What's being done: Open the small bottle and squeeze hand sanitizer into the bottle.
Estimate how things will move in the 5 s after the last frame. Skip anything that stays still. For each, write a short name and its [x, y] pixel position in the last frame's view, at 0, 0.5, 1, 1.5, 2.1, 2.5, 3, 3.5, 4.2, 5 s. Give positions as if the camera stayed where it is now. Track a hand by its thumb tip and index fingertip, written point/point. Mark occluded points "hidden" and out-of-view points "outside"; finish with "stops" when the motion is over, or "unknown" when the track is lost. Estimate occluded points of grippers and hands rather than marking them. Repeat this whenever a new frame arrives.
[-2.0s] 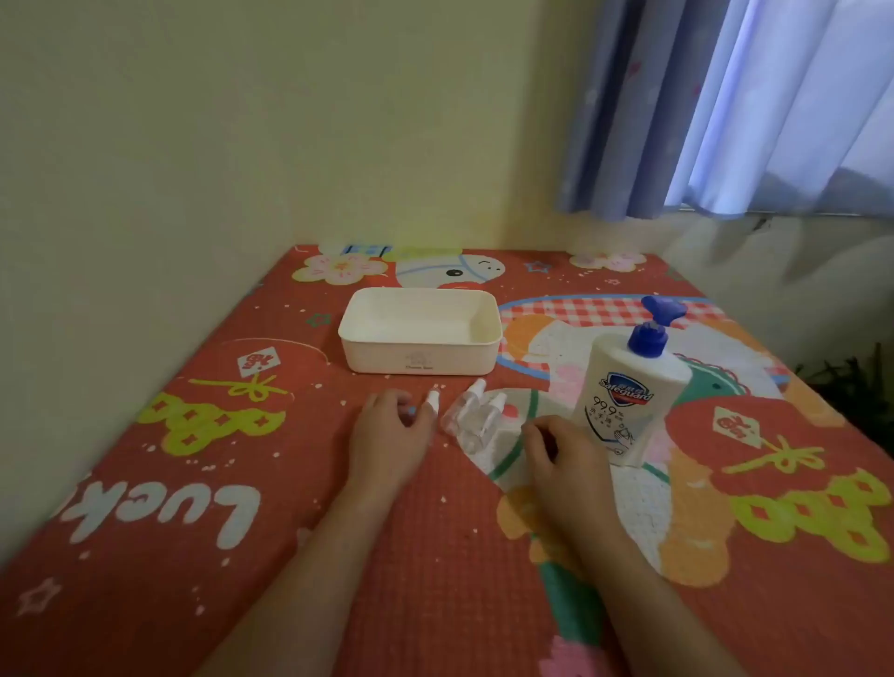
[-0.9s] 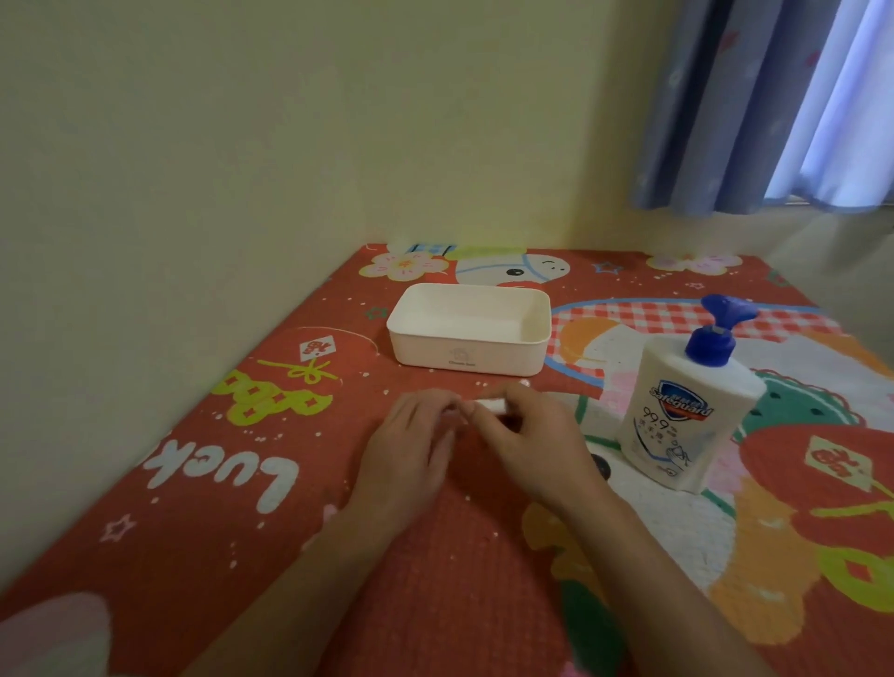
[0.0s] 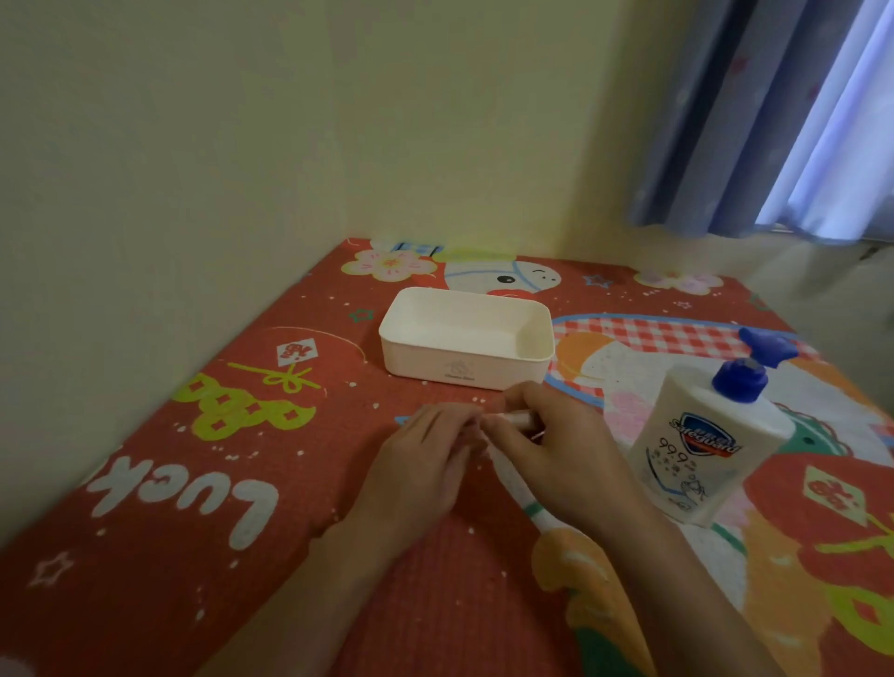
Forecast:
small clear bottle: [468, 429] [468, 427] [464, 425] [409, 398] [419, 399] [456, 411] [589, 414] [667, 390] [627, 428] [637, 431]
white spray cap with tube: [514, 419] [510, 421] [528, 423] [482, 449] [449, 458] [468, 477] stops
white sanitizer bottle with blue pump: [703, 445] [703, 445] [703, 445] [703, 445] [703, 445] [703, 445] [703, 445] [703, 457] [665, 516] [666, 519]
left hand: [469, 438]/[479, 408] [471, 436]/[478, 409] [466, 433]/[467, 404] [424, 402]/[406, 375] [435, 405]/[420, 380] [469, 412]/[462, 385] [610, 415]/[604, 387] [682, 389]/[687, 375] [644, 434]/[653, 416] [669, 426]/[683, 409]
right hand: [491, 415]/[496, 418] [493, 418]/[494, 415] [501, 415]/[501, 410] [473, 434]/[477, 440] [453, 465]/[457, 466] [512, 438]/[504, 448] [767, 405]/[810, 389] [707, 406]/[773, 325] [675, 462]/[725, 346] [697, 377]/[693, 367]

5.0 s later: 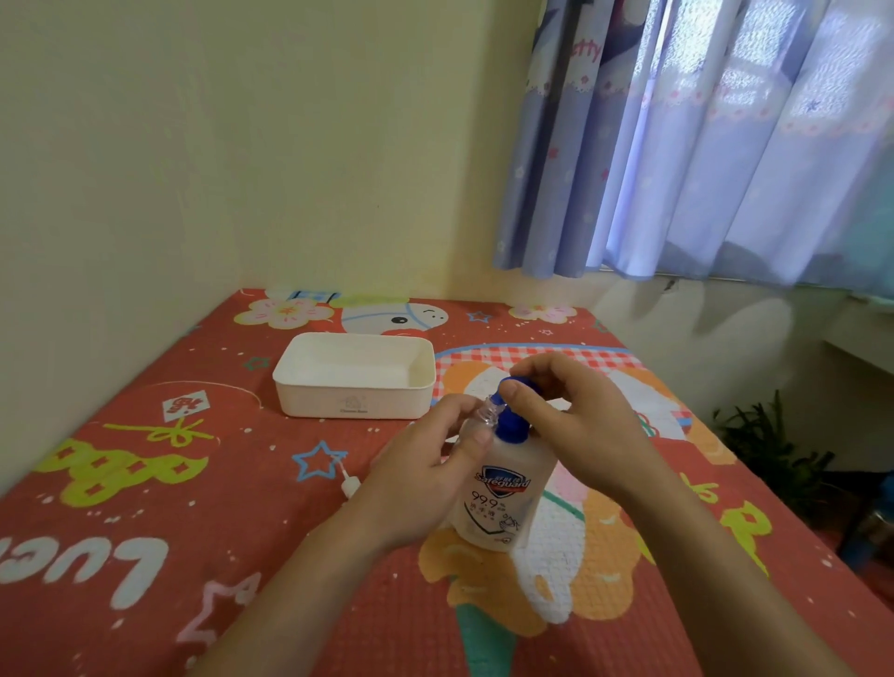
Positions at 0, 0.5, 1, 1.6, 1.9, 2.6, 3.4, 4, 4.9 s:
small clear bottle: [472, 426] [465, 408] [464, 420] [461, 414] [457, 418] stops
left hand: [491, 418]/[503, 406] [472, 403]/[489, 399] [471, 413]/[489, 409] [475, 412]/[488, 395] [474, 413]/[486, 399] [472, 414]/[482, 382] [472, 421]/[472, 415] [476, 415]/[473, 407] [478, 416]/[471, 407]
right hand: [508, 381]/[508, 375] [500, 388]/[497, 390] [503, 399]/[505, 401] [494, 379]/[507, 404] [508, 396]/[509, 402] [508, 386]/[509, 405] [502, 393]/[506, 395] [506, 385]/[515, 403] [500, 379]/[512, 405]

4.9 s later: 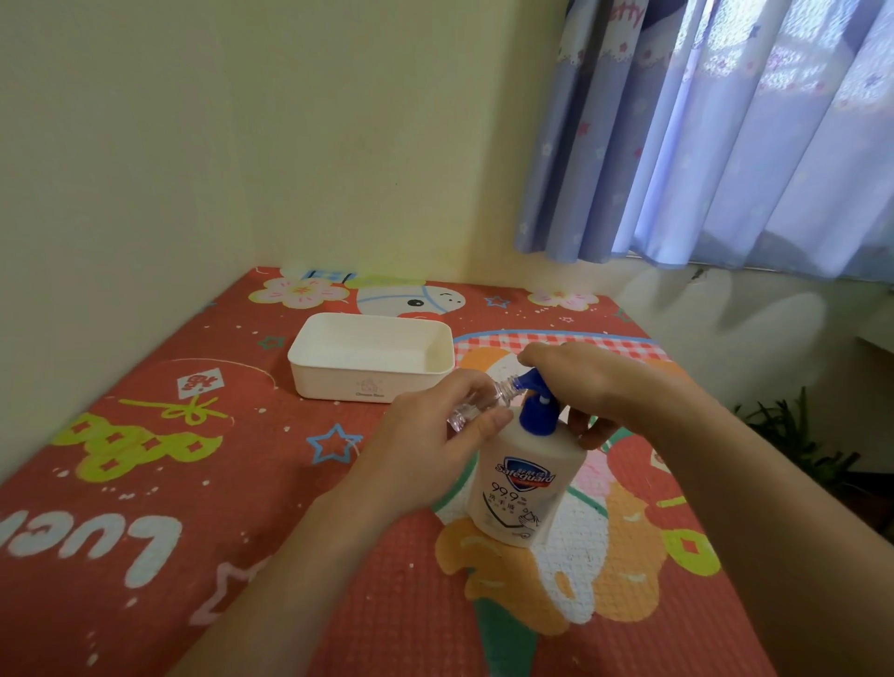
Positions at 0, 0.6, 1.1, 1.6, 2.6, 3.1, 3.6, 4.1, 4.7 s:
right hand: [528, 367]/[541, 395] [534, 377]/[537, 382] [527, 368]/[541, 395] [536, 379]/[539, 388] stops

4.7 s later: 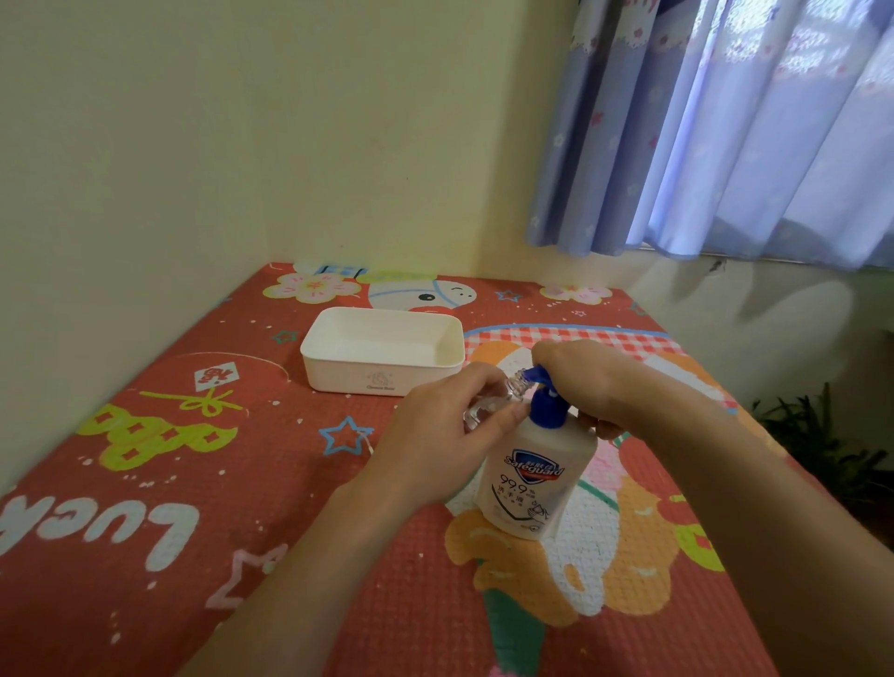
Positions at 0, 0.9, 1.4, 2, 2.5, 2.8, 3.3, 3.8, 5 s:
right hand: [551, 372]/[555, 382] [543, 363]/[560, 382] [543, 373]/[546, 379] [538, 354]/[556, 383] [545, 373]/[547, 383] [544, 376]/[545, 377] [537, 359]/[557, 384] [540, 371]/[543, 374] [542, 371]/[545, 373]

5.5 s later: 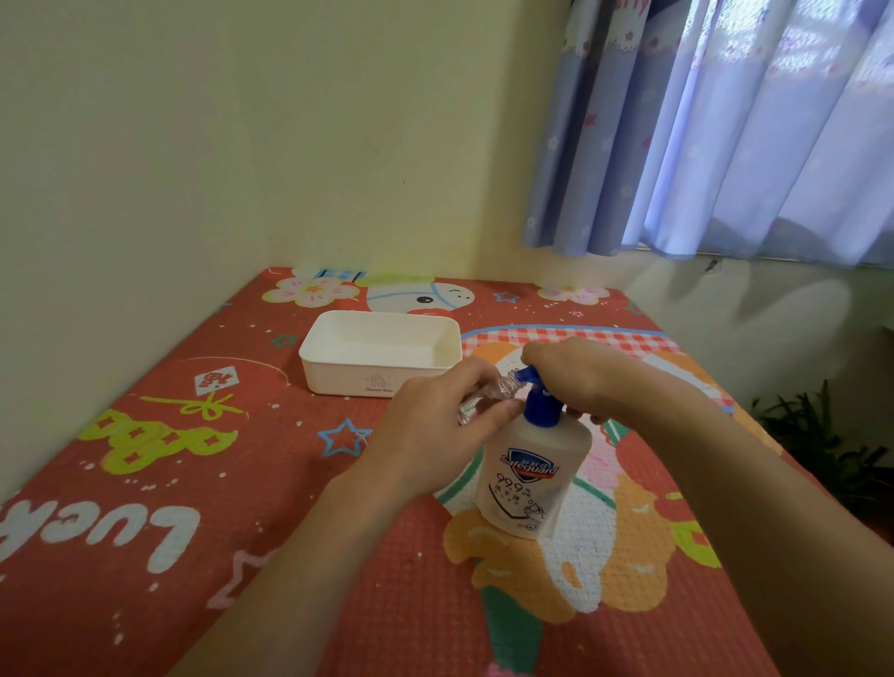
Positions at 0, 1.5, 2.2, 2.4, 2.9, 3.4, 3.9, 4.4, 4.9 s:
small clear bottle: [486, 396] [487, 399] [488, 401] [490, 401] [486, 408] [488, 404] [486, 396] [445, 402] [316, 407]
left hand: [519, 397]/[504, 386] [520, 400]/[504, 394] [519, 404]/[502, 395] [518, 404]/[503, 398] [517, 409]/[502, 403] [517, 409]/[507, 398] [514, 398]/[509, 391] [469, 400]/[471, 393] [342, 403]/[344, 385]
right hand: [543, 367]/[544, 377] [539, 376]/[540, 384] [533, 381]/[533, 383] [535, 380]/[533, 382] [531, 381]/[535, 383] [535, 379]/[535, 377] [533, 355]/[542, 366] [536, 315]/[536, 351] [388, 349]/[392, 367]

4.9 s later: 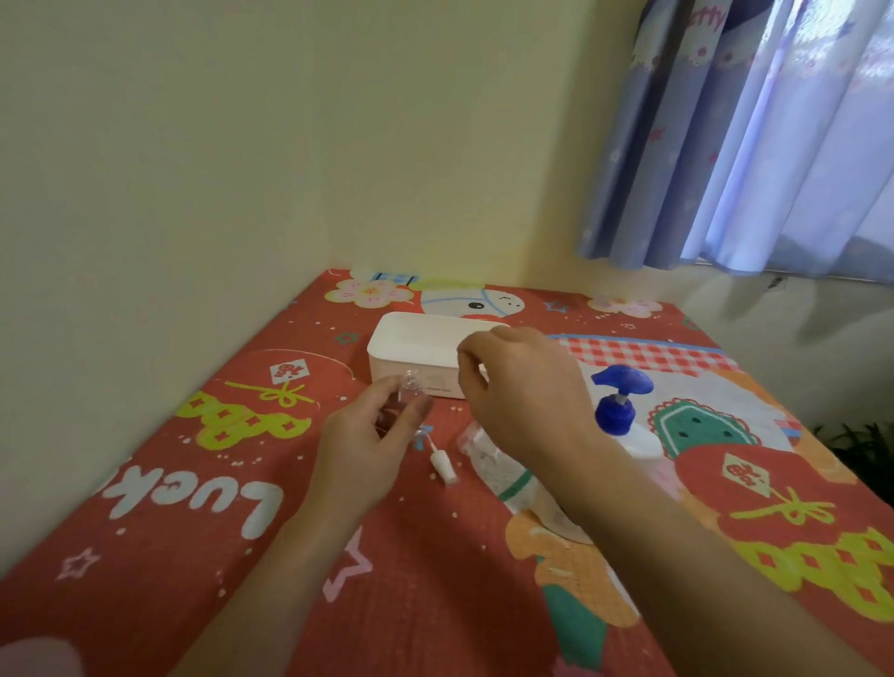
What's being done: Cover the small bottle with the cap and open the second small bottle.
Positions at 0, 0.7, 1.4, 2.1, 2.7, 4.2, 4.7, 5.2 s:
small clear bottle: [401, 399] [378, 417] [382, 418] [393, 426] [399, 438] [417, 450] [410, 449] [408, 444]
white spray cap with tube: [443, 465] [436, 456] [450, 379] [431, 395] [419, 409] [434, 416] [428, 415] [424, 410]
left hand: [425, 396]/[425, 380] [402, 423]/[385, 398] [399, 426]/[387, 409] [407, 431]/[398, 411] [417, 437]/[409, 414] [432, 447]/[444, 415] [426, 442]/[436, 414] [423, 437]/[433, 426]
right hand: [472, 349]/[471, 366] [429, 449]/[440, 449] [444, 381]/[441, 356] [433, 393]/[412, 377] [415, 405]/[403, 394] [419, 420]/[427, 414] [430, 419]/[419, 402] [419, 431]/[418, 404]

